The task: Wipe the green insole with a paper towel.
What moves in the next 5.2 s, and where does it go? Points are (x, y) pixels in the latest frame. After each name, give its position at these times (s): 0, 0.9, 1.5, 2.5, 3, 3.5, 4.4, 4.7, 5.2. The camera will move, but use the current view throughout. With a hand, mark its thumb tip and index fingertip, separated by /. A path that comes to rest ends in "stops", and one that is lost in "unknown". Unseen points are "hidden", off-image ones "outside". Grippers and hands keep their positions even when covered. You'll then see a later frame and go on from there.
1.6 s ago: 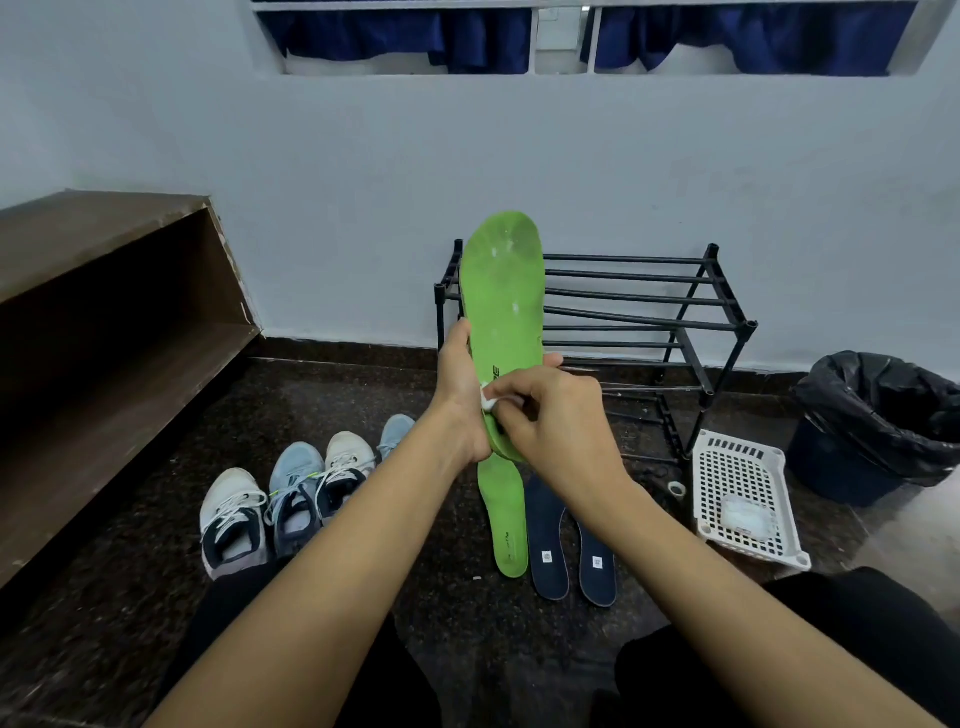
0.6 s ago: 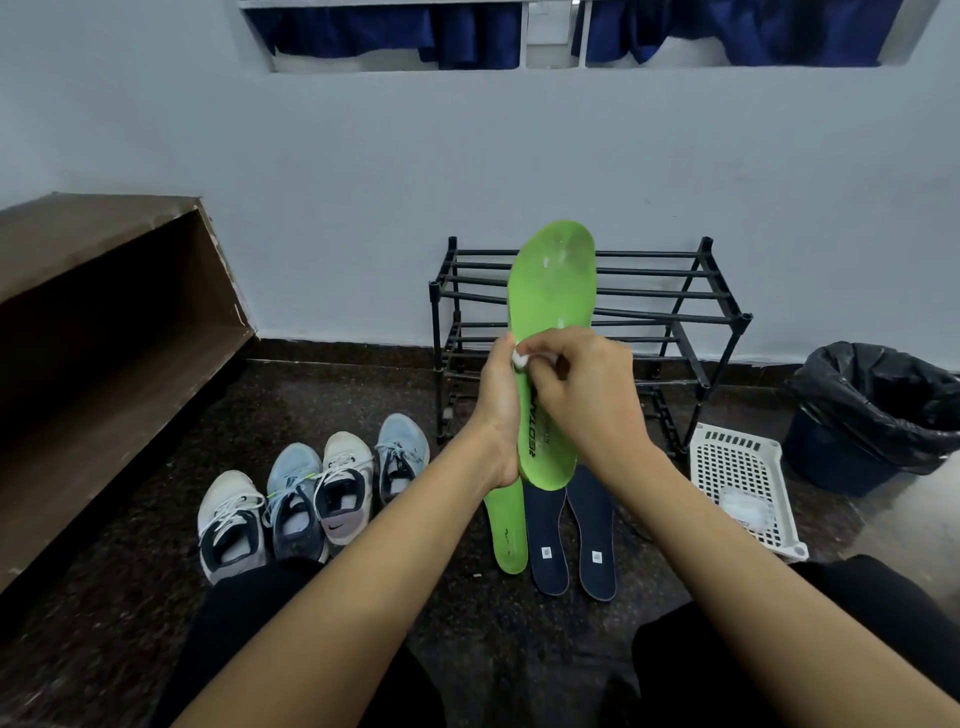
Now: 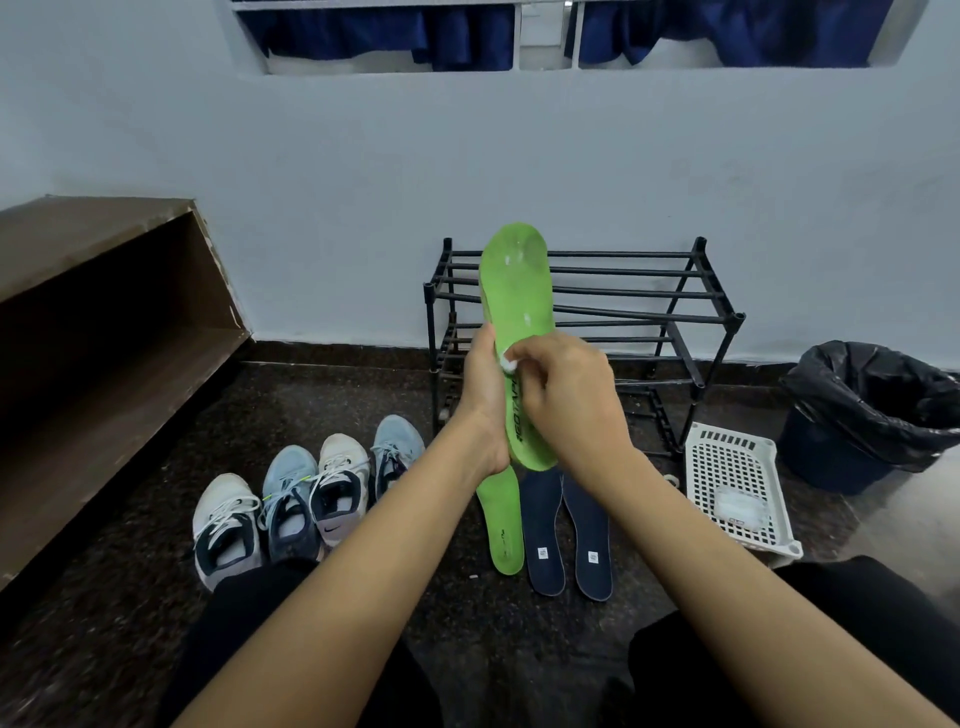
green insole: (522, 347) (510, 349) (491, 347) (520, 360) (519, 356) (506, 356) (528, 398) (510, 392) (537, 401)
small white paper towel wad: (509, 363) (503, 375) (491, 391) (526, 369) (511, 379) (497, 402) (505, 376) (491, 402) (510, 391)
left hand: (503, 329)/(551, 354) (485, 321)/(523, 341) (457, 296)/(535, 334) (492, 307)/(558, 356) (487, 315)/(561, 357) (467, 310)/(541, 349) (499, 342)/(563, 381) (465, 341)/(537, 389) (497, 353)/(561, 391)
right hand: (528, 364)/(505, 362) (529, 380)/(503, 377) (515, 394)/(489, 391) (552, 378)/(531, 372) (533, 382)/(508, 383) (514, 399)/(489, 393) (523, 375)/(503, 367) (507, 401)/(481, 391) (528, 394)/(502, 382)

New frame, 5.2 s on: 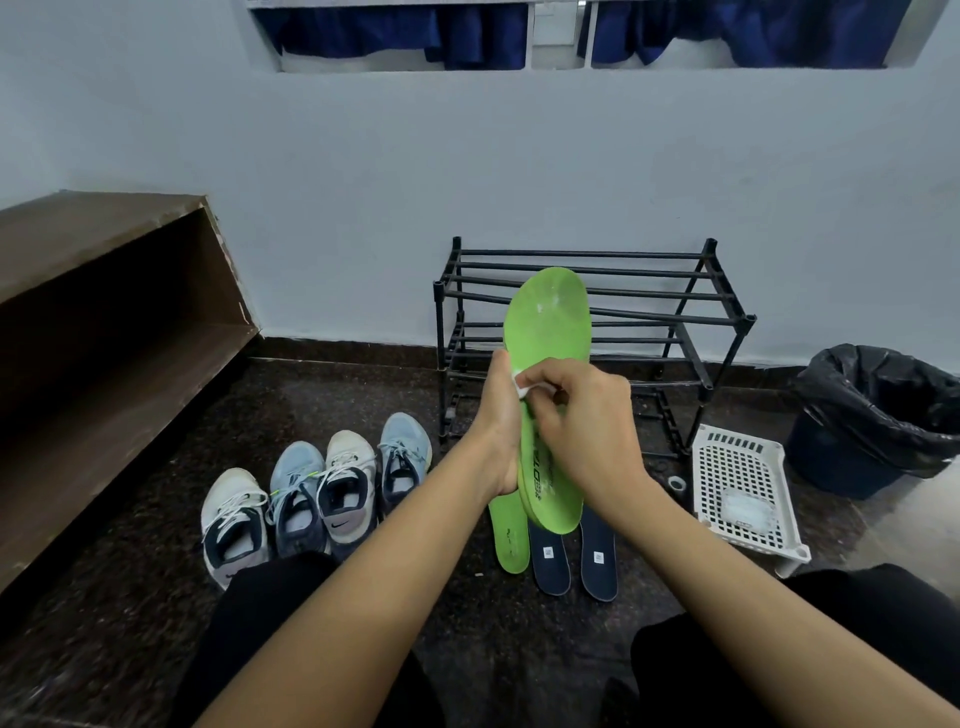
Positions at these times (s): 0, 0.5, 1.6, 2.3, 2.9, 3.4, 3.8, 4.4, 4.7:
green insole: (549, 399) (548, 385) (506, 377) (496, 388) (493, 365) (496, 373) (519, 382) (516, 385) (534, 391)
small white paper towel wad: (523, 389) (528, 382) (492, 401) (485, 403) (496, 397) (496, 406) (510, 401) (506, 408) (529, 381)
left hand: (510, 351)/(574, 390) (511, 342)/(574, 375) (473, 335)/(526, 364) (471, 346)/(502, 370) (452, 312)/(528, 346) (461, 322)/(519, 347) (485, 330)/(537, 364) (487, 331)/(541, 364) (505, 341)/(551, 381)
right hand: (541, 392)/(515, 380) (545, 380)/(518, 374) (512, 400)/(484, 399) (509, 423)/(487, 412) (516, 422)/(508, 420) (526, 443)/(510, 431) (537, 402)/(513, 395) (535, 425)/(509, 416) (547, 400)/(533, 393)

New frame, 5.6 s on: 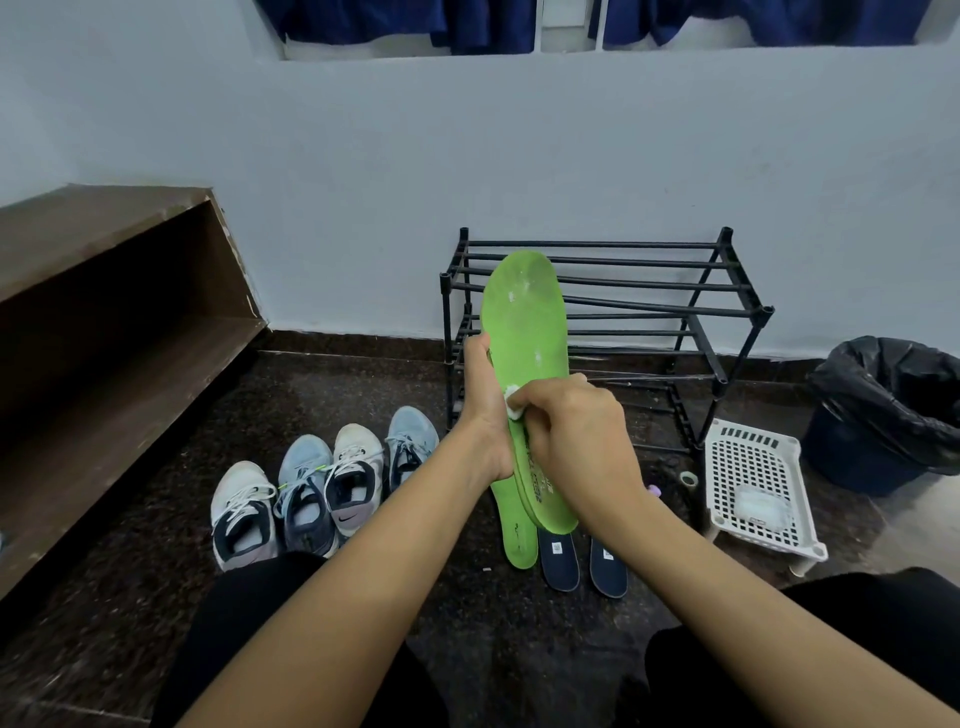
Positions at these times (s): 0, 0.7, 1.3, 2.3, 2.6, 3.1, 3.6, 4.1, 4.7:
green insole: (534, 390) (540, 393) (545, 400) (547, 397) (549, 394) (541, 385) (540, 387) (549, 397) (553, 398)
small white paper towel wad: (513, 402) (514, 396) (516, 396) (523, 387) (532, 383) (529, 397) (533, 390) (545, 370) (556, 349)
left hand: (501, 332)/(554, 365) (507, 339)/(561, 373) (513, 344)/(562, 377) (512, 336)/(568, 368) (518, 335)/(575, 372) (507, 323)/(562, 362) (511, 323)/(565, 364) (524, 335)/(575, 374) (528, 342)/(580, 374)
right hand: (541, 412)/(511, 407) (538, 397)/(511, 395) (538, 397)/(511, 387) (544, 393)/(518, 384) (558, 390)/(530, 386) (554, 412)/(531, 408) (554, 412)/(542, 404) (573, 384)/(550, 373) (579, 370)/(558, 358)

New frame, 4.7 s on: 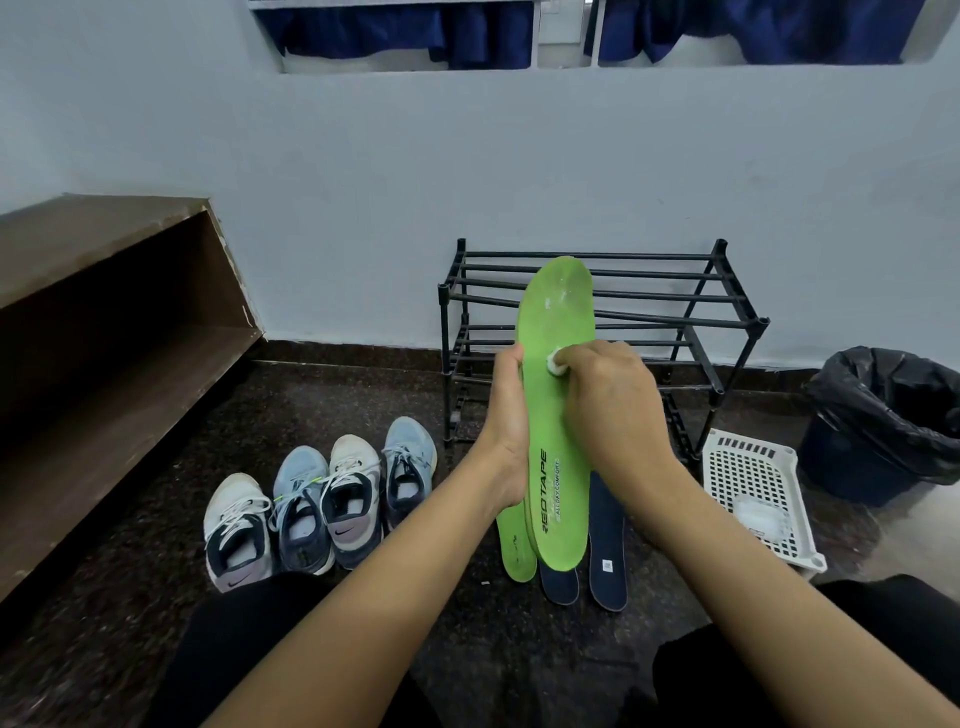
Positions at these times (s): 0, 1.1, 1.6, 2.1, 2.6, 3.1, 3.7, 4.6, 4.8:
green insole: (555, 411) (541, 401) (539, 396) (549, 405) (566, 410) (578, 420) (575, 428) (553, 420) (564, 428)
small white paper towel wad: (557, 362) (545, 399) (539, 412) (541, 408) (558, 385) (571, 365) (554, 371) (525, 395) (536, 388)
left hand: (529, 354)/(582, 387) (511, 343)/(565, 379) (507, 334)/(555, 368) (518, 342)/(568, 373) (538, 347)/(578, 382) (551, 354)/(602, 389) (542, 362)/(599, 392) (513, 353)/(555, 381) (530, 356)/(582, 387)
right hand: (580, 383)/(558, 370) (569, 398)/(548, 390) (564, 440)/(553, 433) (571, 459)/(557, 439) (587, 397)/(564, 382) (603, 375)/(578, 363) (581, 374)/(556, 365) (547, 397)/(519, 392) (558, 391)/(530, 381)

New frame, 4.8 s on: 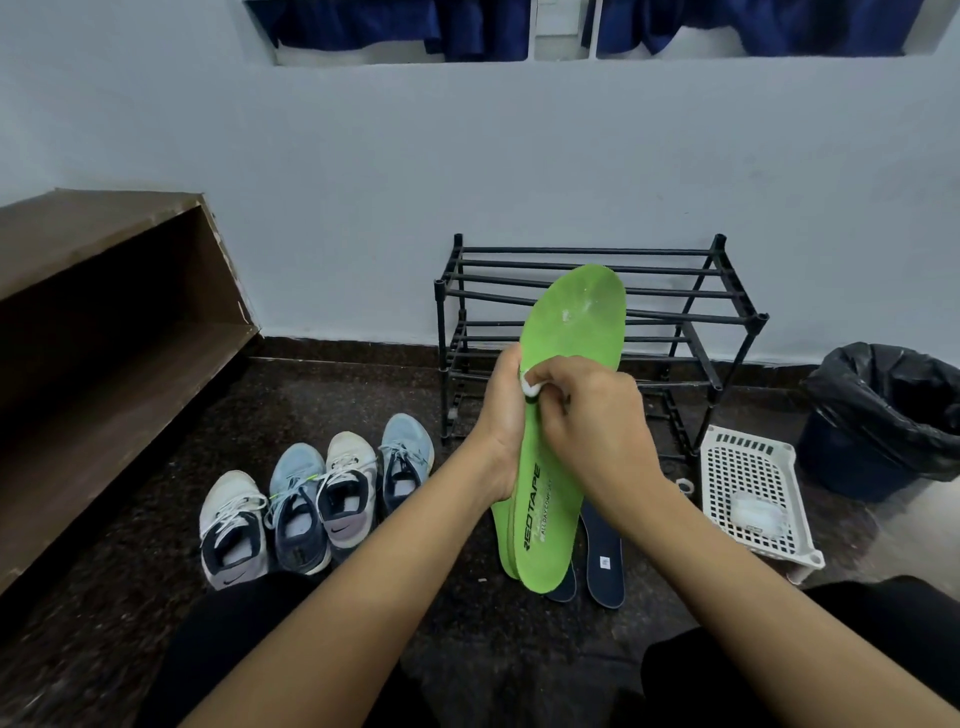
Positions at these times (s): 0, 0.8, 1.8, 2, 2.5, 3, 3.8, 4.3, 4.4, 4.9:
green insole: (559, 426) (554, 457) (530, 445) (541, 445) (538, 442) (547, 458) (538, 442) (552, 447) (545, 441) (554, 451)
small white paper towel wad: (531, 386) (521, 388) (508, 429) (519, 415) (515, 412) (527, 401) (514, 412) (526, 396) (518, 410) (529, 394)
left hand: (525, 353)/(578, 384) (520, 377)/(539, 406) (504, 359)/(539, 395) (509, 362)/(551, 402) (507, 357)/(545, 397) (521, 372)/(557, 415) (506, 358)/(548, 398) (523, 362)/(556, 399) (513, 355)/(552, 387) (524, 363)/(551, 398)
right hand: (553, 388)/(524, 379) (544, 395)/(516, 387) (523, 431)/(497, 421) (534, 415)/(507, 406) (532, 412)/(505, 401) (546, 405)/(518, 390) (531, 414)/(504, 397) (548, 403)/(520, 390) (539, 413)/(511, 402) (552, 400)/(525, 388)

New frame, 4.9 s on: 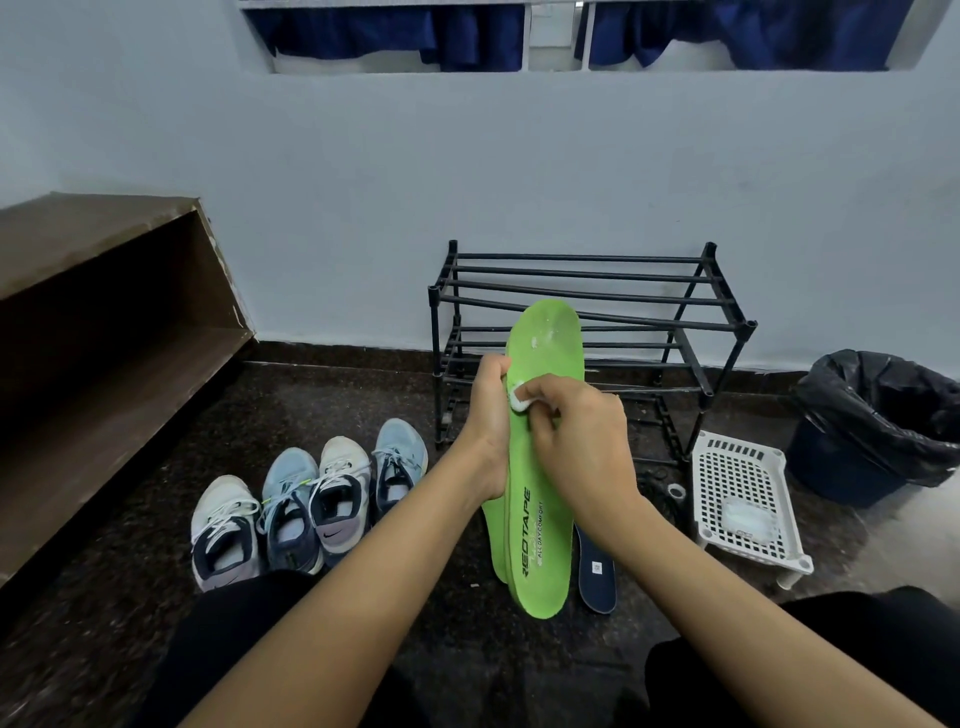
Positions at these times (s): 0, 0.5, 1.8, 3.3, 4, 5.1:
green insole: (543, 455) (527, 447) (520, 434) (511, 437) (518, 437) (512, 442)
small white paper towel wad: (519, 399) (510, 405) (513, 403) (506, 421) (512, 418) (499, 416)
left hand: (515, 369)/(540, 402) (503, 363)/(541, 394) (493, 347)/(529, 383) (479, 340)/(525, 378) (483, 343)/(529, 376) (485, 347)/(520, 381)
right hand: (541, 405)/(514, 393) (533, 410)/(506, 399) (541, 414)/(511, 403) (530, 416)/(510, 413) (535, 418)/(511, 412) (526, 424)/(498, 417)

